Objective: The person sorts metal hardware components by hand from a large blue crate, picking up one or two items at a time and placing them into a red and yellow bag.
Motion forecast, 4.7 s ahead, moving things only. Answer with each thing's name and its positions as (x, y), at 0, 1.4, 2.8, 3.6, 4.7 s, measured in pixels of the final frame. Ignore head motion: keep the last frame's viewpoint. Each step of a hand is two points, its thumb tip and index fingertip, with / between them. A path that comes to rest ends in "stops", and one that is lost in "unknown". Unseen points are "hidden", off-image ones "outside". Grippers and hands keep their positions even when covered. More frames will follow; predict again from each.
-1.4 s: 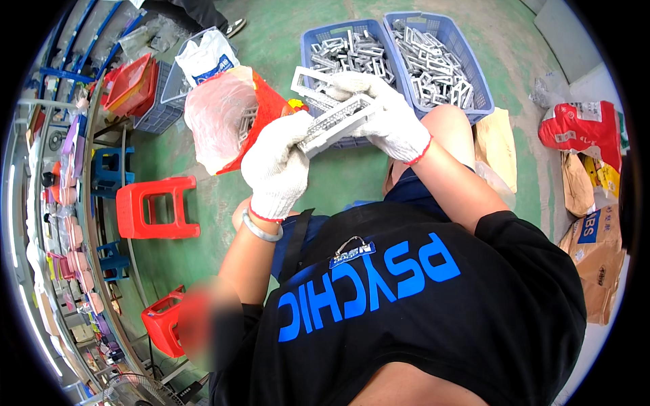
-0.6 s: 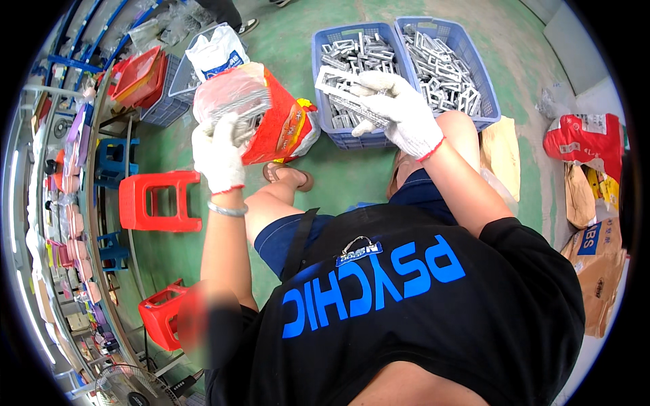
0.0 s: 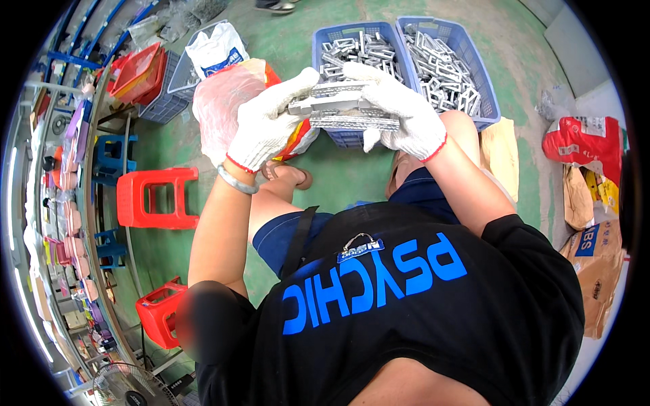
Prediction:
silver rectangular metal frame: (330, 99) (316, 103) hidden hidden hidden
silver rectangular metal frame: (353, 122) (339, 136) (327, 111) (325, 119) (322, 120)
left hand: (301, 108)/(307, 77) (291, 117)/(297, 108) (310, 122)/(310, 110) (305, 133)/(303, 115) (297, 136)/(296, 116)
right hand: (373, 87)/(350, 74) (351, 104)/(326, 97) (362, 119)/(345, 64) (362, 120)/(343, 63) (355, 119)/(337, 69)

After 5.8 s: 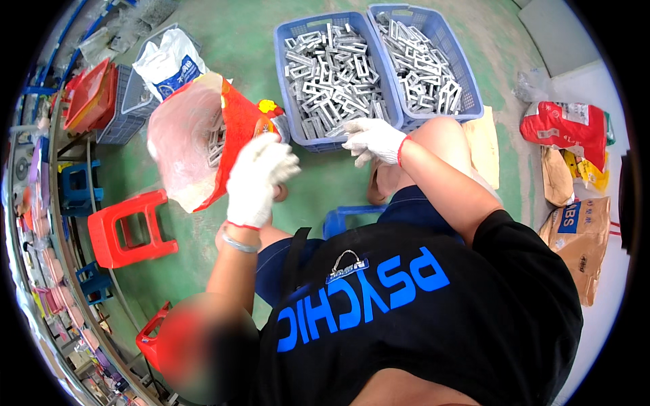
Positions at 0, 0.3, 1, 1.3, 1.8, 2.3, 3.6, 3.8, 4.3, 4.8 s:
left hand: (276, 151)/(275, 140) (321, 186)/(313, 177) (327, 170)/(321, 167) (328, 167)/(317, 172) (329, 169)/(318, 174) (330, 165)/(321, 171) (325, 155)/(317, 162) (326, 157)/(324, 164) (329, 159)/(323, 166) (328, 161)/(331, 161)
right hand: (347, 144)/(343, 128) (346, 134)/(345, 123) (302, 94)/(304, 68) (300, 84)/(295, 66) (299, 81)/(294, 72) (300, 81)/(296, 74) (313, 92)/(309, 89) (328, 94)/(317, 89) (306, 92)/(323, 62) (300, 91)/(323, 77)

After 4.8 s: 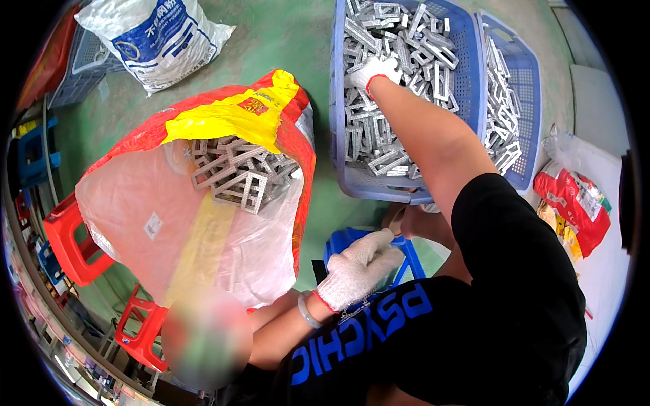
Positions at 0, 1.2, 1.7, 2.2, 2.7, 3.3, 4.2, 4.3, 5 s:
silver rectangular metal frame: hidden hidden hidden hidden (418, 182) (445, 323) (473, 341) (470, 368) (475, 371)
silver rectangular metal frame: hidden hidden hidden hidden (422, 154) (468, 306) (495, 303) (512, 264) (515, 252)
left hand: (398, 259)/(392, 244) (396, 258)/(388, 238) (397, 255)/(388, 235) (399, 252)/(388, 229) (381, 226)/(376, 209) (423, 344)/(432, 319) (451, 393)/(451, 370) (449, 392)/(448, 367) (452, 394)/(463, 369)
right hand: (343, 78)/(377, 65) (351, 69)/(357, 68) (353, 79)/(359, 77) (355, 84)/(371, 83) (432, 155)/(430, 148) (481, 307)/(489, 295) (551, 285)/(546, 281) (557, 251)/(555, 249) (561, 239)/(560, 236)

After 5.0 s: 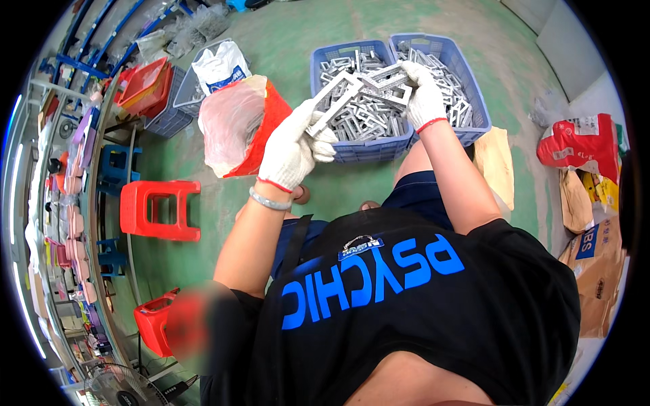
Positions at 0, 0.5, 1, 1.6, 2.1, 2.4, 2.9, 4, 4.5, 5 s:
silver rectangular metal frame: (332, 103) (288, 104) hidden hidden hidden hidden hidden hidden hidden hidden
silver rectangular metal frame: (384, 78) (379, 77) (366, 79) (323, 107) (277, 110) (237, 109) hidden hidden hidden hidden
silver rectangular metal frame: (384, 92) (372, 90) (358, 94) (395, 82) (387, 89) (384, 90) (368, 93) (321, 98) hidden hidden
silver rectangular metal frame: hidden hidden hidden hidden hidden hidden hidden hidden (343, 86) (318, 99)
left hand: (309, 104)/(329, 110) (267, 123)/(266, 109) (278, 92)/(287, 97) (311, 119)/(314, 113) (265, 131)/(265, 115) (236, 122)/(234, 113) (348, 127)/(357, 130) (297, 120)/(289, 103) (242, 111)/(238, 110) (308, 107)/(326, 106)
right hand: (408, 65)/(403, 64) (403, 61)/(396, 60) (388, 55)/(374, 56) (400, 56)/(390, 59) (393, 62)/(383, 69) (387, 62)/(380, 71) (375, 68)/(365, 72) (352, 88)/(342, 80) (354, 77)/(351, 53) (352, 96)/(328, 63)

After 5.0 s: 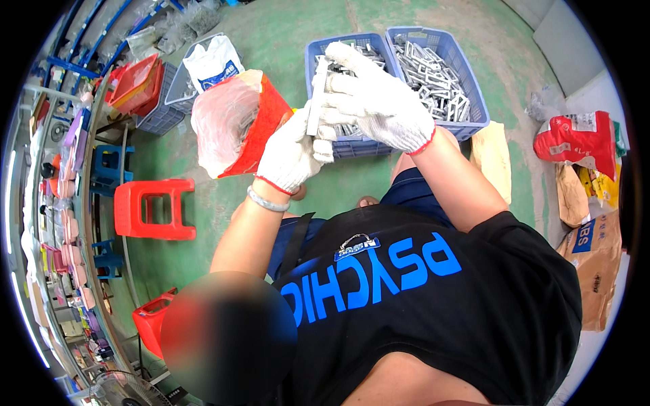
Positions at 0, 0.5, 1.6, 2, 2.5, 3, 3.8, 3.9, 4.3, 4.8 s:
left hand: (306, 104)/(325, 104) (312, 121)/(300, 98) (262, 128)/(247, 118) (296, 167)/(285, 156) (305, 180)/(296, 172) (308, 166)/(301, 161) stops
right hand: (356, 95)/(330, 58) (353, 108)/(334, 58) (417, 84)/(418, 70) (405, 103)/(407, 97) (391, 126)/(389, 120) (392, 133)/(390, 130) (400, 139)/(396, 134) (399, 142)/(396, 137) (394, 141)/(395, 139) (394, 144)/(396, 143)

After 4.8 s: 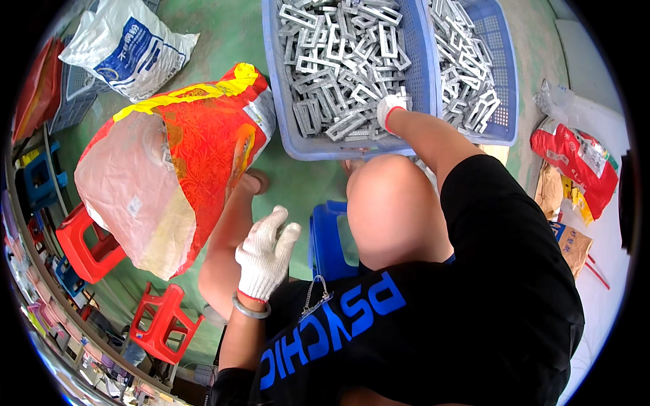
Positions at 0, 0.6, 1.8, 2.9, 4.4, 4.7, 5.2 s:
silver rectangular metal frame: hidden hidden hidden (318, 85) (309, 373) (292, 355) (226, 323)
bunch of silver metal frames: hidden hidden hidden (343, 82) (381, 371) (391, 376) (397, 353)
left hand: (295, 231)/(285, 216) (294, 232)/(281, 218) (298, 229)/(286, 216) (326, 166)/(272, 126) (303, 386)/(302, 354) (238, 379)/(274, 349) (190, 337)/(232, 323)
right hand: (387, 121)/(387, 118) (390, 116)/(391, 110) (407, 127)/(398, 109) (361, 79)/(320, 71) (386, 377)/(348, 374) (420, 381)/(367, 376) (438, 356)/(382, 350)

